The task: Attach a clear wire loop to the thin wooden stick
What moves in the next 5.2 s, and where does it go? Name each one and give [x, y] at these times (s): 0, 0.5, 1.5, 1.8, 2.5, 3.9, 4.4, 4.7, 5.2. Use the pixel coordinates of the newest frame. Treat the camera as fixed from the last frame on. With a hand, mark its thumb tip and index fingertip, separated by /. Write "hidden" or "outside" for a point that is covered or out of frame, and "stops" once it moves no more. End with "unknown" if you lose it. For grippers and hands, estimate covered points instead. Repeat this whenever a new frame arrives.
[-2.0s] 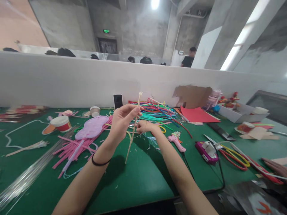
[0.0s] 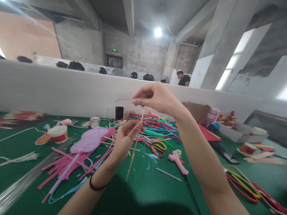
clear wire loop: [123, 99] [124, 101] [128, 111] [130, 110] [134, 109] [136, 113] [134, 111] [134, 110] [134, 108]
left hand: [141, 124]/[145, 126] [142, 123]/[144, 127] [141, 124]/[143, 127] [141, 124]/[143, 125] [141, 124]/[143, 124] [141, 124]/[141, 118] [135, 117]/[138, 113] [129, 113]/[133, 119] [125, 110]/[128, 111]
right hand: [131, 103]/[133, 103] [131, 103]/[132, 104] [133, 111]/[131, 108] [132, 107]/[131, 107] [151, 113]/[149, 113] [148, 116]/[148, 115] [145, 115]/[145, 115] [145, 114]/[145, 114] [146, 112]/[145, 114]

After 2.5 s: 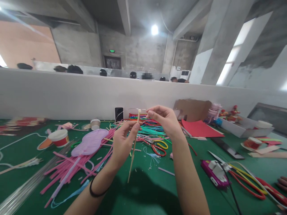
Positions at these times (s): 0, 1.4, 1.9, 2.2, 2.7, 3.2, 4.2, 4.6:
left hand: [139, 125]/[141, 125] [138, 124]/[137, 119] [131, 117]/[135, 113] [125, 114]/[130, 120] [120, 111]/[124, 112] [116, 108]/[123, 114] [114, 110]/[119, 114] [114, 111]/[120, 115]
right hand: [147, 113]/[146, 113] [145, 115]/[144, 115] [141, 115]/[142, 115] [141, 114]/[141, 114] [142, 112]/[142, 114] [139, 114]/[140, 115] [142, 112]/[144, 114] [139, 113]/[142, 116]

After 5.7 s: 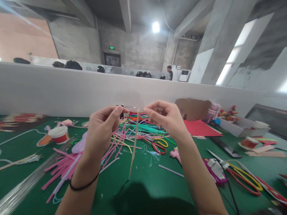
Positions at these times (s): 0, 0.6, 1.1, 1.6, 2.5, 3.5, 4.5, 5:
left hand: [122, 108]/[126, 112] [118, 108]/[123, 111] [119, 108]/[123, 113] [121, 109]/[121, 107] stops

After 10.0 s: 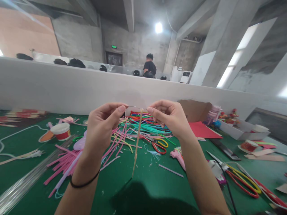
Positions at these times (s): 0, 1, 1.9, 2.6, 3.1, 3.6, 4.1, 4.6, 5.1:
left hand: [125, 108]/[125, 107] [126, 107]/[127, 106] [125, 108]/[126, 108] [128, 110]/[130, 110] [128, 109]/[130, 111] [127, 110]/[129, 111] [127, 110]/[129, 111] [129, 111]/[130, 112] [129, 112]/[129, 111]

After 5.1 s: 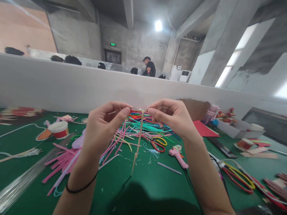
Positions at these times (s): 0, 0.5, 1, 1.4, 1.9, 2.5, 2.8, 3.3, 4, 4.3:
right hand: [147, 112]/[147, 113] [147, 112]/[147, 114] [148, 114]/[148, 112] [152, 120]/[150, 113] [152, 125]/[156, 116] [146, 111]/[146, 112] [149, 108]/[145, 112] [144, 113]/[144, 114] stops

